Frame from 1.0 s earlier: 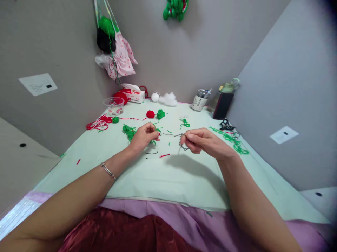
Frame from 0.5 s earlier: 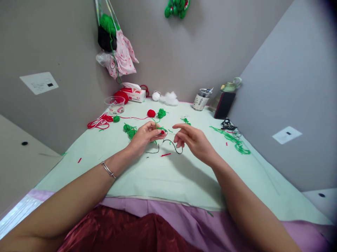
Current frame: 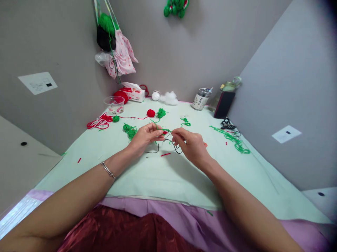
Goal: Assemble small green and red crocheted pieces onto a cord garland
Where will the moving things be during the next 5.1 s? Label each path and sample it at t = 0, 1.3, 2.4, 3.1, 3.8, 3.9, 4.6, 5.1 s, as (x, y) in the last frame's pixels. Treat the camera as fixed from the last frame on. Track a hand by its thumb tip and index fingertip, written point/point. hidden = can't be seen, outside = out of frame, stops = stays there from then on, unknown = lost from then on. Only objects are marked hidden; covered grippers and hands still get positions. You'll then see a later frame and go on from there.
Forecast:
small green and red crocheted piece: (165, 132) (168, 136) (169, 138) (165, 137) (157, 122) (161, 125) (146, 117) (165, 128)
black cord with needle: (172, 142) (175, 148) (176, 149) (175, 144) (173, 139) (173, 143) (237, 142) (185, 166)
left hand: (165, 131)/(162, 131) (167, 134)/(165, 134) (168, 137)/(167, 136) (169, 137)/(166, 137) (157, 122)/(153, 122) (161, 126)/(158, 126) (146, 118)/(142, 118) (164, 128)/(160, 128)
right hand: (176, 135)/(172, 138) (175, 133)/(173, 136) (174, 134)/(174, 137) (172, 140)/(166, 143) (219, 110)/(218, 108) (181, 125)/(180, 123) unknown

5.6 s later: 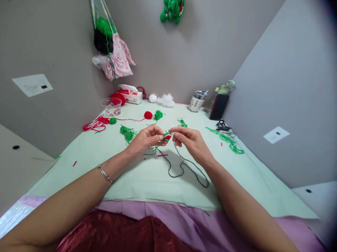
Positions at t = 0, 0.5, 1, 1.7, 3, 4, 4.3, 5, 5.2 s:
small green and red crocheted piece: (167, 137) (165, 137) (166, 140) (166, 142) (162, 133) (162, 136) (164, 137) (157, 131) (159, 131)
left hand: (165, 136)/(163, 136) (166, 139)/(165, 137) (165, 140)/(166, 139) (168, 142)/(168, 140) (162, 134)/(162, 129) (164, 136)/(164, 133) (166, 140)/(166, 136) (161, 133)/(158, 131) (161, 133)/(159, 130)
right hand: (175, 133)/(169, 133) (173, 135)/(169, 137) (172, 139)/(166, 142) (173, 142)/(171, 145) (163, 142)/(163, 142) (168, 140)/(166, 139) (170, 139)/(168, 144) (179, 138)/(179, 143) (178, 139)/(179, 144)

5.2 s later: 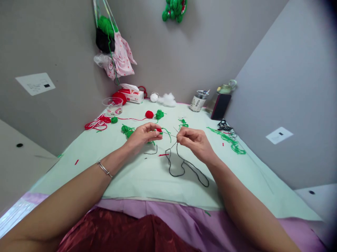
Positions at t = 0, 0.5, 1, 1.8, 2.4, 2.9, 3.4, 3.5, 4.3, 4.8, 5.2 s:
small green and red crocheted piece: (160, 131) (160, 132) (161, 133) (164, 134) (167, 132) (165, 132) (165, 135) (166, 137) (141, 118) (159, 132) (153, 128)
black cord with needle: (183, 167) (183, 167) (182, 168) (183, 168) (183, 167) (183, 167) (183, 167) (183, 167) (171, 117) (171, 141) (171, 134)
left hand: (162, 132)/(160, 129) (161, 130)/(160, 128) (163, 133)/(160, 131) (164, 136)/(165, 134) (164, 133)/(162, 133) (163, 128)/(163, 129) (168, 137)/(166, 136) (168, 139)/(167, 136) (143, 119)/(140, 118) (163, 133)/(160, 134) (156, 129)/(152, 129)
right hand: (179, 139)/(180, 143) (175, 135)/(171, 132) (173, 138)/(171, 141) (169, 139)/(168, 140) (170, 138)/(169, 140) (172, 135)/(171, 138) (168, 137)/(168, 140) (168, 137)/(169, 137) (232, 108)/(235, 114) (176, 130)/(175, 131) (177, 136)/(177, 141)

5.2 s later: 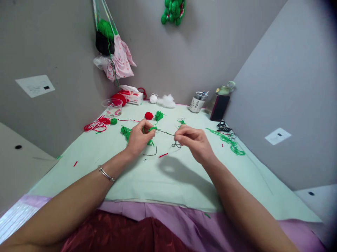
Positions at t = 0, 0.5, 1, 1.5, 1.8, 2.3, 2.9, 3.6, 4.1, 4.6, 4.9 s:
small green and red crocheted piece: (153, 130) (155, 128) (164, 139) (164, 134) (155, 125) (164, 135) (148, 124) (159, 129) (164, 135) (165, 136) (166, 137)
black cord with needle: (171, 135) (175, 178) (174, 172) (175, 157) (172, 155) (167, 154) (175, 142) (166, 165) stops
left hand: (156, 130)/(152, 130) (157, 129)/(154, 129) (164, 139)/(165, 139) (164, 137)/(162, 135) (158, 127)/(156, 125) (165, 135)/(161, 137) (151, 126)/(146, 127) (161, 132)/(158, 129) (165, 136)/(162, 136) (165, 137)/(166, 138) (164, 137)/(167, 138)
right hand: (176, 138)/(176, 142) (183, 139)/(178, 142) (171, 139)/(166, 137) (188, 127)/(187, 129) (198, 122)/(197, 123) (161, 141)/(163, 143) (199, 163)/(197, 171) (183, 132)/(179, 131) (177, 136)/(173, 138) (176, 137)/(172, 139) (175, 138)/(172, 139)

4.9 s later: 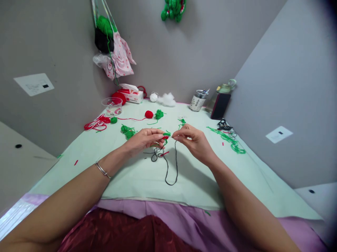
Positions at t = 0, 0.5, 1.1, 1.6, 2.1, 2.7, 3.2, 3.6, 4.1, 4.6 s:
small green and red crocheted piece: (166, 136) (166, 134) (167, 136) (167, 137) (168, 139) (166, 138) (165, 140) (165, 140) (114, 103) (163, 130)
black cord with needle: (167, 163) (167, 163) (166, 163) (165, 163) (166, 163) (167, 163) (167, 163) (167, 163) (172, 109) (153, 132)
short red yarn scrap: (165, 154) (165, 154) (165, 154) (165, 154) (165, 154) (165, 154) (165, 154) (165, 154) (167, 144) (170, 133)
left hand: (164, 135)/(167, 137) (165, 135)/(166, 137) (166, 136)/(166, 138) (166, 137)/(167, 139) (166, 139)/(168, 140) (167, 139)/(165, 139) (169, 140)/(166, 141) (169, 140)/(166, 141) (117, 104)/(113, 105) (162, 134)/(161, 131)
right hand: (175, 136)/(172, 138) (174, 136)/(171, 137) (173, 136)/(171, 138) (173, 138)/(170, 139) (173, 140)/(171, 142) (171, 140)/(166, 142) (169, 139)/(166, 141) (170, 139)/(164, 141) (248, 106)/(250, 112) (167, 137)/(166, 135)

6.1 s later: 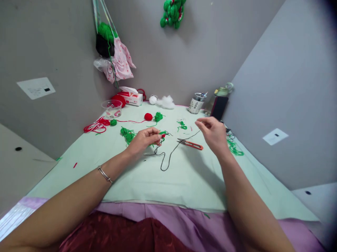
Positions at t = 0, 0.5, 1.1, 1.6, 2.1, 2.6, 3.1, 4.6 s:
small green and red crocheted piece: (163, 134) (167, 138) (165, 136) (163, 136) (163, 136) (162, 132) (158, 128) (111, 107)
black cord with needle: (170, 156) (167, 157) (167, 157) (167, 155) (167, 155) (166, 155) (166, 156) (165, 167)
left hand: (163, 135)/(161, 136) (166, 139)/(165, 138) (164, 136)/(163, 138) (164, 137)/(161, 139) (164, 136)/(160, 139) (163, 134)/(160, 134) (159, 131)/(156, 131) (112, 106)/(110, 107)
right hand: (196, 124)/(196, 122) (174, 135)/(175, 139) (169, 138)/(169, 139) (170, 135)/(170, 136) (180, 127)/(178, 132) (169, 135)/(169, 139) (164, 141)/(165, 146) (208, 120)/(208, 119)

